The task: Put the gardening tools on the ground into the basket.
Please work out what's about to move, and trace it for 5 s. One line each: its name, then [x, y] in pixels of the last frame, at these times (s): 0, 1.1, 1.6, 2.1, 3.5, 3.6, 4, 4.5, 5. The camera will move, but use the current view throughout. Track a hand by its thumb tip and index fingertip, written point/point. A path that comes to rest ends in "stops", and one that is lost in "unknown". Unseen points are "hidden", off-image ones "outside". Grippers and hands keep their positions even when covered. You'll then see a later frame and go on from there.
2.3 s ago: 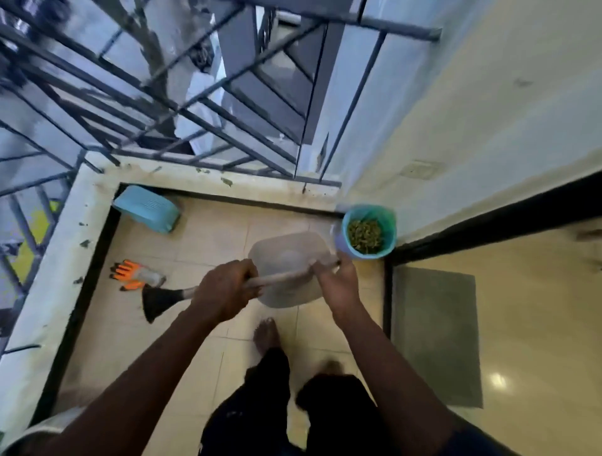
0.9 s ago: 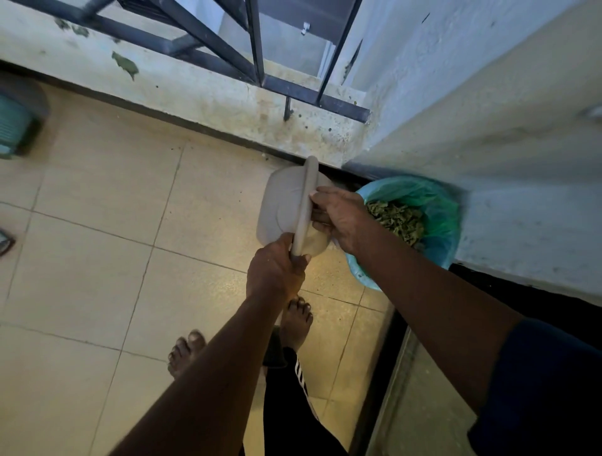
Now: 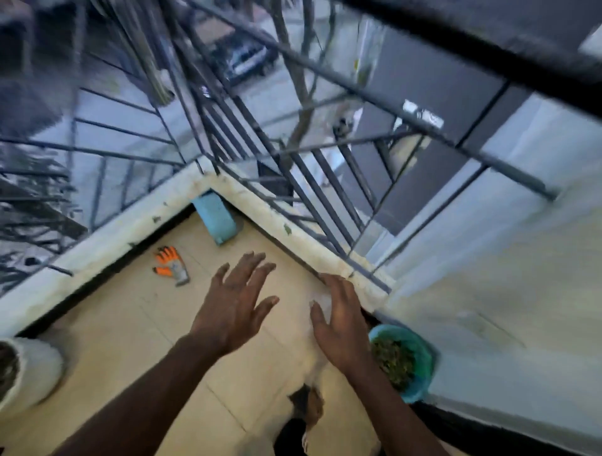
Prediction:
right hand: [315, 304]/[319, 276] outside unknown

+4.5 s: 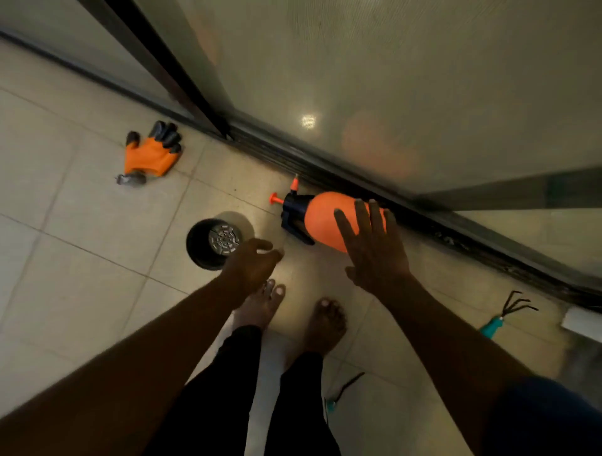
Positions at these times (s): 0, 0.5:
left hand: [287, 248]/[276, 249] [292, 224]/[275, 220]
right hand: [354, 279]/[346, 216] [339, 254]/[333, 190]

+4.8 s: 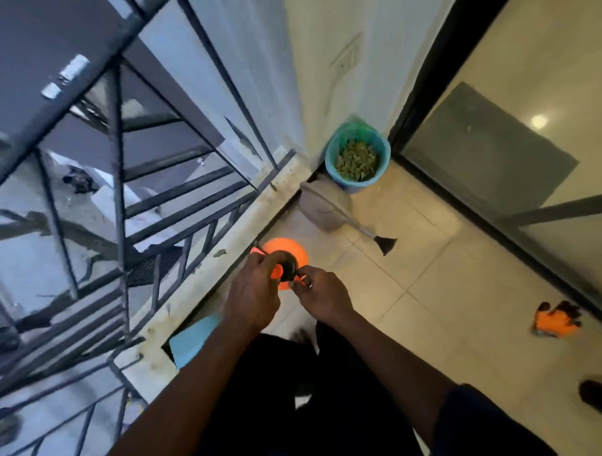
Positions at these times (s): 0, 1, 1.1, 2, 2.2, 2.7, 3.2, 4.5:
orange pump spray bottle: [284, 261] [289, 231] stops
left hand: [273, 283]/[290, 260] [279, 224]/[285, 214] [284, 223]/[285, 212] [377, 136]/[405, 88] [516, 166]/[570, 100] outside outside [301, 435]/[302, 432]
right hand: [289, 279]/[292, 275] [288, 229]/[293, 229] [288, 226]/[298, 224] [481, 233]/[555, 207] outside outside outside [251, 422]/[230, 409]

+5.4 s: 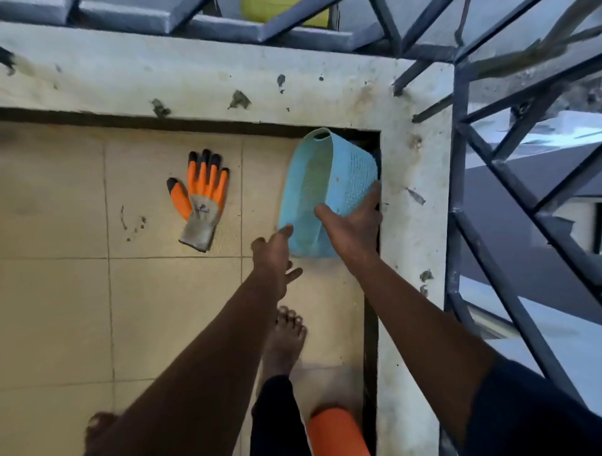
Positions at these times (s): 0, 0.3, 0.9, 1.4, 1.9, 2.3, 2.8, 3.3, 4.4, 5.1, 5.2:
left hand: [292, 228]/[274, 238] [274, 247]/[277, 219] [247, 234]/[238, 208] unknown
right hand: [319, 207]/[377, 183] [353, 210]/[355, 180] [336, 240]/[357, 201] unknown

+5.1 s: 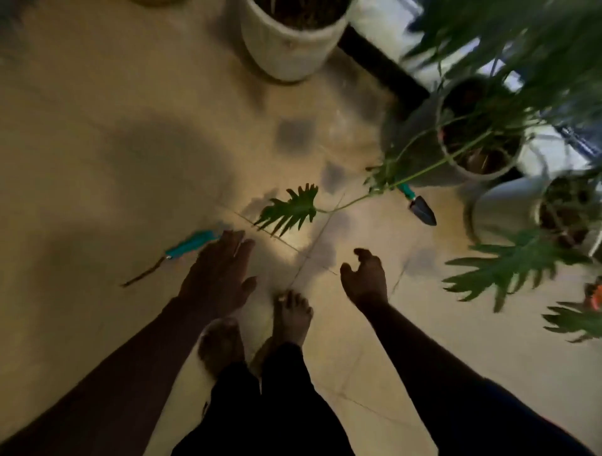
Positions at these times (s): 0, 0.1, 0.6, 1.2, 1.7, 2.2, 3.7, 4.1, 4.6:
hand trowel with teal handle: [415, 201] [415, 201] [398, 174] [335, 266] hidden hidden hidden outside outside
left hand: [255, 280]/[246, 246] [268, 268]/[262, 235] [294, 229]/[292, 199] [250, 280]/[235, 237] unknown
right hand: [343, 266]/[355, 252] [347, 252]/[362, 238] [390, 190]/[410, 176] [315, 278]/[316, 253] unknown

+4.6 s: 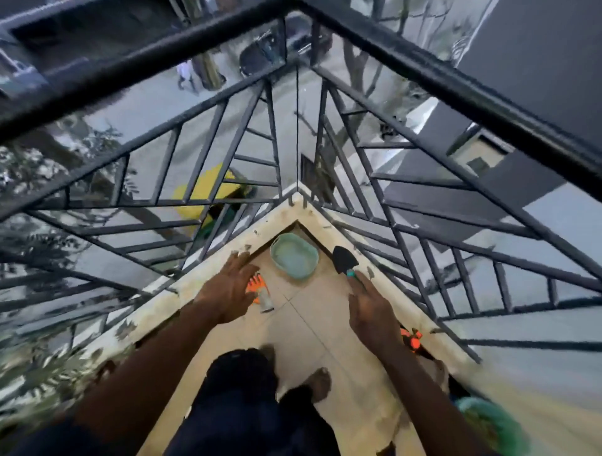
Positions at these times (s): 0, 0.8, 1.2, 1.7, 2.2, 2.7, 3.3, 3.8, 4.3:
hand trowel with teal handle: [349, 270] [313, 242] [301, 246] [307, 241] [308, 245] [308, 245] [308, 245] hidden hidden
left hand: [257, 289]/[255, 262] [287, 272]/[277, 267] [291, 263]/[277, 267] [293, 253]/[281, 247] [287, 241]/[276, 231] [257, 207]/[238, 201] [177, 277]/[134, 278] outside outside
right hand: [354, 294]/[350, 277] [317, 244]/[314, 246] [306, 250]/[300, 247] [316, 255]/[311, 244] [310, 241]/[310, 233] [292, 194]/[281, 187] [244, 224]/[220, 215] [173, 379]/[138, 381] outside

